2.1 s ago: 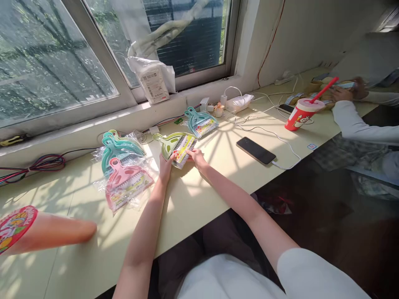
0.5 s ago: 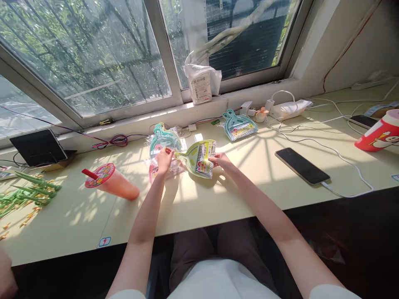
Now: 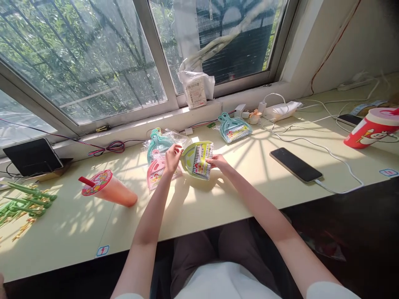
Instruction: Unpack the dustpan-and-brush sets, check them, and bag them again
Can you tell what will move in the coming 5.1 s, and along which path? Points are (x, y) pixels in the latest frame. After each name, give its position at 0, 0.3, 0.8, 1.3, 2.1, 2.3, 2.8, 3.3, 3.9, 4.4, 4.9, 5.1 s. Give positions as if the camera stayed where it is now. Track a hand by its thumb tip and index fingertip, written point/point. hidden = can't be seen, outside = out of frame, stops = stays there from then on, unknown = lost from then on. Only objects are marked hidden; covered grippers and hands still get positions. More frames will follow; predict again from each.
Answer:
green dustpan-and-brush set: (197, 159) (207, 152) (201, 155) (204, 147) (208, 144) (212, 145) (212, 145) (206, 147) (204, 146) (205, 151) (209, 150) (215, 143)
clear plastic bag: (181, 156) (186, 151) (190, 151) (197, 138) (206, 141) (211, 142) (213, 144) (207, 147) (205, 147) (205, 152) (209, 150) (215, 145)
left hand: (183, 150)/(182, 148) (178, 150)/(179, 146) (188, 150)/(189, 146) (180, 145)/(173, 141) (207, 156)/(208, 152) (209, 155)/(211, 152) (211, 156)/(211, 154) (208, 157)/(205, 152) (205, 158)/(200, 152) (198, 160)/(198, 159) (201, 157)/(204, 158) (208, 155)/(206, 151)
right hand: (204, 160)/(204, 160) (212, 155)/(211, 155) (207, 158)/(207, 157) (209, 153)/(210, 154) (213, 152)/(213, 151) (215, 152)/(216, 151) (215, 150)/(217, 151) (213, 154)/(217, 149) (216, 150)/(216, 150) (218, 149)/(218, 150) (219, 150)/(219, 144) (225, 144)/(226, 139)

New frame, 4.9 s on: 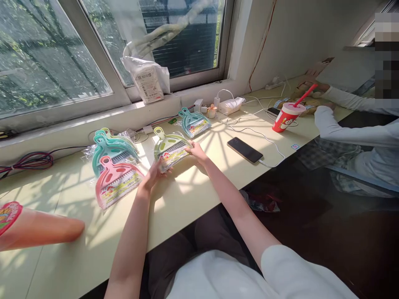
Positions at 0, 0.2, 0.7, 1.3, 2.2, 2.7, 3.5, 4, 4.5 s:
green dustpan-and-brush set: (171, 149) (177, 142) (208, 131) (194, 124) (197, 128) stops
clear plastic bag: (172, 150) (177, 143) (208, 133) (194, 126) (197, 129) stops
pink dustpan: (118, 183) (118, 183) (118, 183) (118, 183) (118, 183) (133, 174) (156, 154) (158, 153) (155, 157)
small pink brush: (117, 179) (117, 179) (117, 179) (117, 179) (117, 179) (132, 172) (154, 152) (156, 153) (153, 157)
colourful label card: (120, 190) (120, 190) (120, 190) (120, 190) (120, 190) (135, 181) (158, 159) (162, 160) (162, 162)
clear plastic bag: (119, 186) (119, 186) (119, 186) (119, 186) (119, 186) (136, 179) (157, 158) (158, 157) (142, 158)
left hand: (164, 159)/(168, 159) (171, 155)/(168, 151) (200, 144)/(201, 145) (190, 137)/(182, 132) (132, 166)/(125, 159) (105, 183)/(91, 184) (144, 158)/(144, 152) (139, 159)/(149, 155) (124, 154)/(134, 154)
right hand: (183, 149)/(182, 142) (188, 142)/(188, 137) unknown

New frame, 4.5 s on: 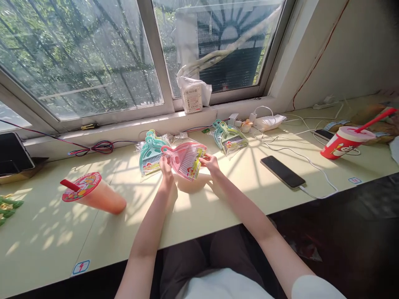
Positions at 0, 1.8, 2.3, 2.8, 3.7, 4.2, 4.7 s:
pink dustpan: (188, 159) (199, 162) (197, 164) (204, 168) (197, 170) (197, 172) (196, 174)
small pink brush: (186, 159) (196, 165) (195, 167) (200, 170) (223, 160) (227, 171) (229, 171)
colourful label card: (196, 164) (248, 163) (247, 171) stops
clear plastic bag: (178, 158) (144, 178) stops
left hand: (166, 151)/(172, 152) (187, 158)/(189, 160) (187, 159)/(192, 163) (190, 161)/(195, 166) (182, 162)/(185, 167) unknown
right hand: (197, 158)/(198, 156) (253, 162)/(250, 162) (198, 162)/(202, 160) (197, 160)/(199, 160) (215, 152)/(218, 155) (224, 166)/(228, 163) (227, 166)/(230, 162)

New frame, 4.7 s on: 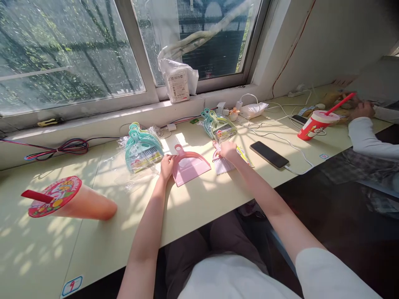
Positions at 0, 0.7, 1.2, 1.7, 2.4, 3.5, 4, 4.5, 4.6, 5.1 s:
pink dustpan: (190, 166) (191, 171) (192, 171) (194, 169) (187, 155) (183, 151) (185, 153) (184, 153) (184, 154) (182, 158)
small pink brush: (221, 160) (187, 168) (189, 169) (193, 167) (186, 155) (181, 151) (183, 153) (181, 152) (182, 153) (180, 158)
colourful label card: (243, 154) (243, 154) (243, 154) (243, 154) (244, 163) (191, 155) (192, 156) (186, 157) (188, 160) (192, 170)
clear plastic bag: (133, 177) (133, 177) (133, 177) (133, 177) (133, 177) (133, 177) (133, 177) (133, 177) (133, 177) (144, 178)
left hand: (174, 156)/(178, 158) (184, 160)/(184, 162) (185, 161)/(183, 161) (189, 162)/(190, 160) (183, 159)/(182, 153) (184, 158)/(180, 149) unknown
right hand: (219, 155)/(222, 151) (180, 161)/(185, 156) unknown

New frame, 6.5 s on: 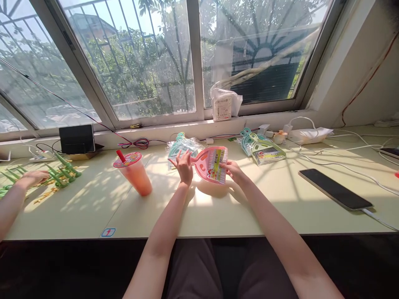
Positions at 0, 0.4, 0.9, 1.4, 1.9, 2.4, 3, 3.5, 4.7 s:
pink dustpan: (211, 164) (217, 159) (213, 160) (213, 159) (215, 156) (217, 155) (218, 154) (221, 151) (213, 159)
small pink brush: (208, 163) (214, 158) (211, 158) (211, 157) (214, 154) (215, 153) (217, 153) (219, 149) (212, 158)
colourful label card: (216, 164) (222, 162) (218, 162) (217, 162) (220, 159) (221, 158) (222, 157) (224, 155) (216, 165)
clear plastic bag: (185, 155) (186, 154) (193, 151) (201, 146) (210, 147) (215, 148) (219, 150) (221, 149) (215, 161)
left hand: (189, 158)/(193, 153) (183, 157)/(188, 153) (194, 155)/(186, 148) (193, 154)/(193, 149) (203, 157)/(207, 154) (211, 161)/(214, 157) (216, 161)/(215, 157) (224, 166)/(222, 162) (206, 170)/(205, 171)
right hand: (218, 164)/(218, 163) (221, 160)/(222, 159) (218, 160)/(219, 160) (218, 161)/(219, 160) (220, 158)/(222, 158) (221, 158)/(223, 158) (223, 158)/(225, 156) (226, 158)/(228, 157) (226, 157)/(228, 160)

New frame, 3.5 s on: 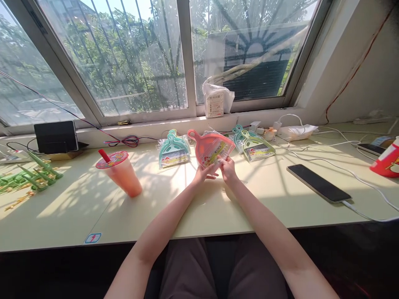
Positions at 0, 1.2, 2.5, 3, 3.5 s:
pink dustpan: (213, 149) (205, 158) (208, 155) (219, 146) (220, 144)
small pink brush: (211, 148) (204, 156) (208, 153) (218, 145) (220, 143)
colourful label card: (216, 154) (208, 164) (209, 160) (221, 150) (223, 148)
clear plastic bag: (213, 148) (206, 160) (209, 157) (220, 147) (221, 145)
left hand: (215, 164)/(214, 160) (198, 169)/(197, 170) (201, 160)/(201, 161) (210, 149)/(211, 148) (213, 147)/(211, 145)
right hand: (217, 157)/(220, 155) (218, 156)/(220, 158) (219, 160)/(223, 153) (218, 162)/(214, 156) (217, 163)/(211, 162)

